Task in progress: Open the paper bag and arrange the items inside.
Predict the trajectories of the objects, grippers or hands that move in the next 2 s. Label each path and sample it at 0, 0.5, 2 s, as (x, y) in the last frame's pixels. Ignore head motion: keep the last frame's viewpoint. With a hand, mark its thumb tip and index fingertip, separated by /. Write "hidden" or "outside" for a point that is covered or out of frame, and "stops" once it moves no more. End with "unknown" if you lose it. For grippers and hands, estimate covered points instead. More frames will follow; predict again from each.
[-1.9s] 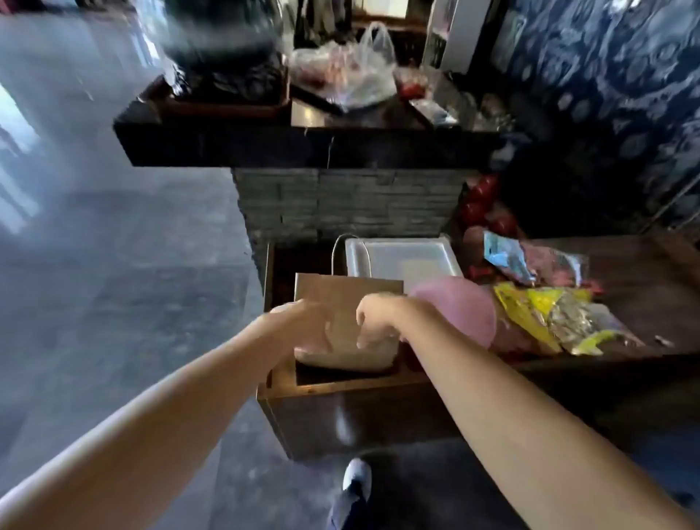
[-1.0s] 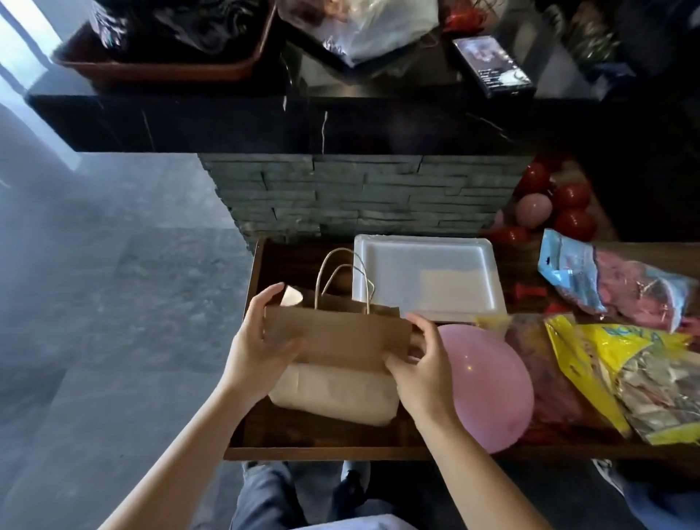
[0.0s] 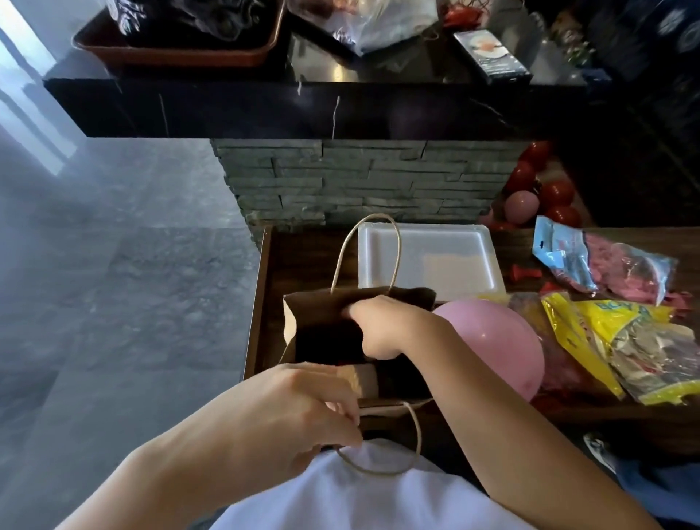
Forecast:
tan rectangular block: (352, 380) hidden (377, 365)
left hand: (330, 432)/(365, 439) (328, 363)/(370, 374) (349, 342)/(341, 354)
right hand: (368, 340)/(341, 315) (356, 382)/(329, 310) (394, 376)/(389, 349)

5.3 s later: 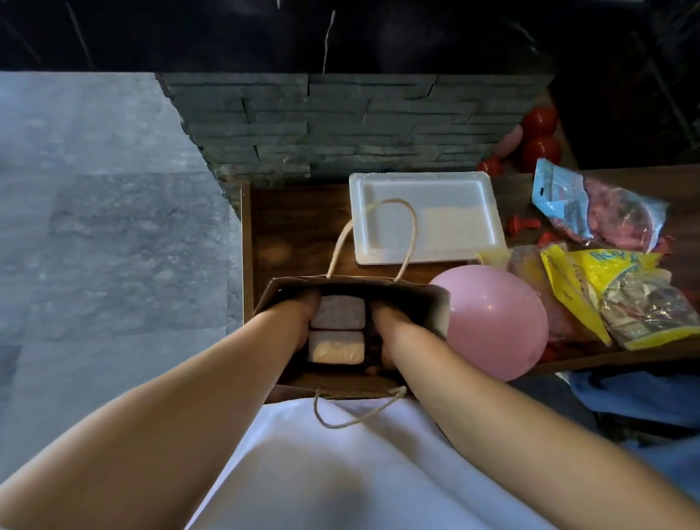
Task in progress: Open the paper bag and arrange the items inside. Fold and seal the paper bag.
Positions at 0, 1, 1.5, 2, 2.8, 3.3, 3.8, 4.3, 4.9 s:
brown paper bag: (350, 339) (349, 331) (344, 337) (348, 335) (360, 301) (351, 309) (346, 324) (345, 347) (349, 339)
tan rectangular block: (336, 348) (342, 342) (339, 345) (338, 346) (340, 322) hidden hidden hidden hidden
greyish rectangular block: (338, 313) (345, 310) (342, 312) (341, 312) (343, 289) (343, 289) hidden hidden hidden
small tan cylinder: hidden (374, 353) (376, 345) (379, 330) (387, 322) hidden hidden hidden hidden
left hand: (334, 281)/(342, 304) (336, 345)/(332, 318) (334, 344)/(326, 319) (336, 345)/(324, 318) (267, 323)/(262, 257) (283, 323)/(289, 275) (297, 279)/(298, 305) (343, 352)/(344, 340) (326, 341)/(329, 331)
right hand: (365, 295)/(350, 317) (364, 329)/(364, 327) (369, 315)/(368, 320) (375, 306)/(373, 320) (452, 380)/(457, 318) (410, 327)/(415, 290) (400, 290)/(417, 286) (351, 344)/(353, 338) (370, 335)/(367, 332)

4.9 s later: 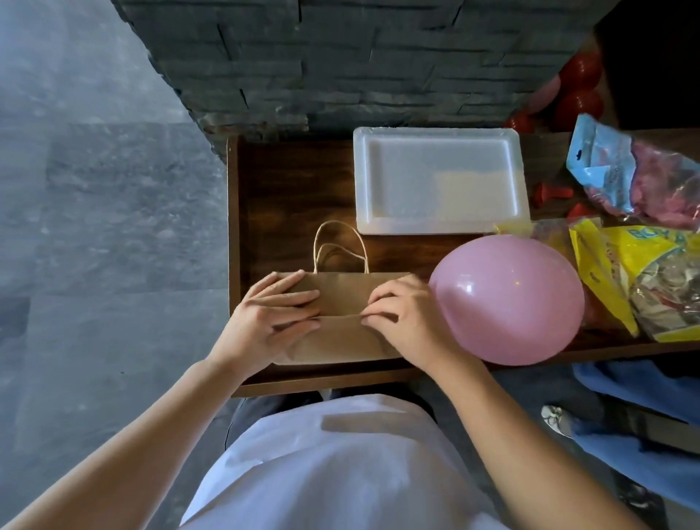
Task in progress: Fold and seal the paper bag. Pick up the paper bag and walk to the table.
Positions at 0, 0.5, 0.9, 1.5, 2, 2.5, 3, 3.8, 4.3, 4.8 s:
brown paper bag: (341, 319) (341, 311) (332, 311) outside hidden hidden hidden hidden hidden hidden
left hand: (315, 320)/(320, 309) (293, 322)/(303, 305) (268, 328)/(292, 311) outside unknown
right hand: (365, 316)/(362, 312) (381, 321)/(381, 296) (381, 320)/(373, 293) outside unknown

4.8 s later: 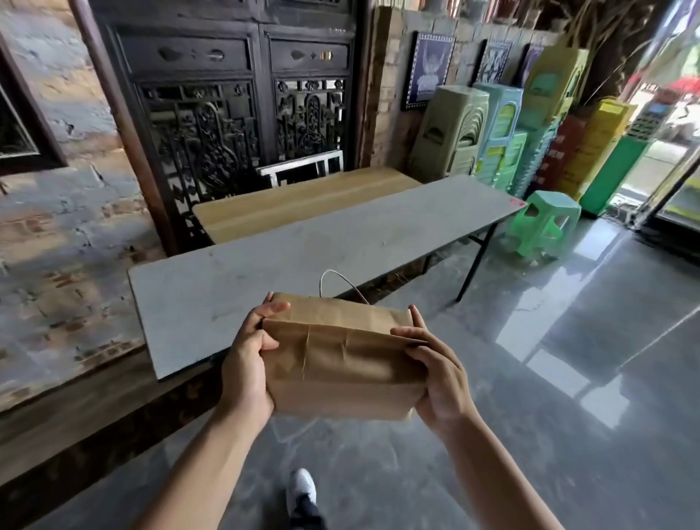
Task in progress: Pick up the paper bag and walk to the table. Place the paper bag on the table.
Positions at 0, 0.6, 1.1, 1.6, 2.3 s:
brown paper bag: (343, 356) (344, 214) (362, 202) (360, 217) (361, 222)
left hand: (274, 345)/(290, 310) (312, 210)/(315, 197) (344, 205)/(341, 198) (345, 221)/(346, 212) (343, 225)/(339, 222)
right hand: (407, 352)/(390, 338) (376, 214)/(368, 206) (380, 200)/(374, 194) (380, 218)/(371, 214) (376, 218)/(376, 217)

